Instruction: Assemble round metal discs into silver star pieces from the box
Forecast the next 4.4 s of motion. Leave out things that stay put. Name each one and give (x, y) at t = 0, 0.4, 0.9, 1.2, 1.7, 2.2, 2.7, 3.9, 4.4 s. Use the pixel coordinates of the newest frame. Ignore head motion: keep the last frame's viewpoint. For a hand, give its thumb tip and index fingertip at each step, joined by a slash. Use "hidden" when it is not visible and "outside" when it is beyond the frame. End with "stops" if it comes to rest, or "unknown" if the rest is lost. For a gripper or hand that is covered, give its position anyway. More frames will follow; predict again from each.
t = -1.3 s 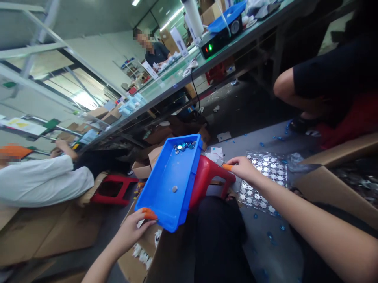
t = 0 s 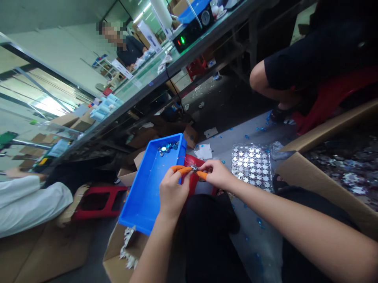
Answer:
silver star piece: (195, 169) (194, 168) (192, 172) (198, 168) (198, 168) (195, 172) (196, 178) (195, 174) (221, 146)
round metal disc: (161, 193) (161, 193) (161, 193) (161, 193) (158, 192) (174, 179) (192, 179) (195, 173) (221, 146)
left hand: (190, 172)/(191, 169) (190, 170)/(190, 168) (180, 169)/(181, 168) (164, 191)/(159, 188) (164, 193)/(162, 193) (174, 182)/(171, 176) (192, 183)/(193, 175) (193, 176)/(190, 169) (221, 146)/(215, 147)
right hand: (197, 175)/(197, 173) (197, 175)/(197, 174) (197, 178)/(197, 176) (201, 173)/(203, 173) (201, 173)/(202, 173) (200, 178)/(200, 178) (201, 183)/(199, 183) (200, 177)/(198, 176) (219, 147)/(225, 147)

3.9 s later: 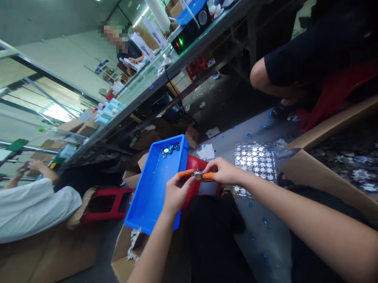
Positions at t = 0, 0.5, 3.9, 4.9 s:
silver star piece: (198, 175) (223, 146) hidden hidden
round metal disc: (197, 175) (223, 146) hidden hidden
left hand: (196, 177)/(193, 170) (223, 146)/(217, 148) (256, 183)/(258, 180) unknown
right hand: (202, 178)/(201, 177) (221, 147)/(227, 147) (343, 122)/(342, 129) (174, 153)/(176, 149)

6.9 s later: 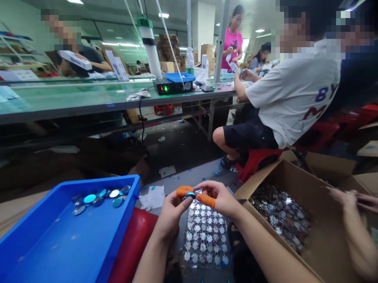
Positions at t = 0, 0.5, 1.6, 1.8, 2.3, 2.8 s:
round metal disc with blue film: (191, 194) (193, 194) (190, 191) (192, 187) stops
left hand: (192, 197)/(192, 194) (195, 196)/(194, 189) (191, 190)/(191, 196) stops
right hand: (197, 200)/(194, 190) (194, 203)/(195, 196) (194, 196)/(192, 196) (193, 194)/(193, 193) (195, 196)/(192, 195) (192, 192)/(192, 190)

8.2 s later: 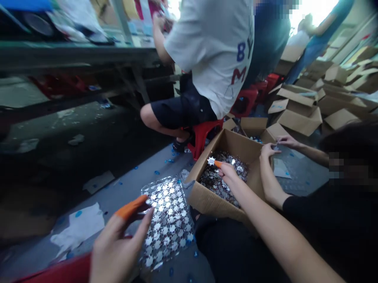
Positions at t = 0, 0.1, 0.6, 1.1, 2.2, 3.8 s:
round metal disc with blue film: hidden (149, 211) (109, 217) (115, 211) (115, 212) (113, 226)
silver star piece: (211, 161) (197, 163) (128, 203) (118, 208) (117, 208) (114, 224)
right hand: (214, 161)/(214, 164) (202, 165)/(203, 165) (131, 208)/(140, 200) (119, 211)/(128, 204) (118, 214)/(124, 210) (104, 248)/(107, 220)

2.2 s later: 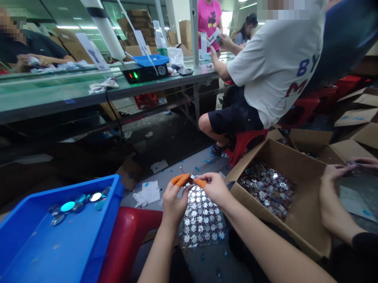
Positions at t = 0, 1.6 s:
right hand: (194, 181)/(194, 181) (193, 194)/(191, 181)

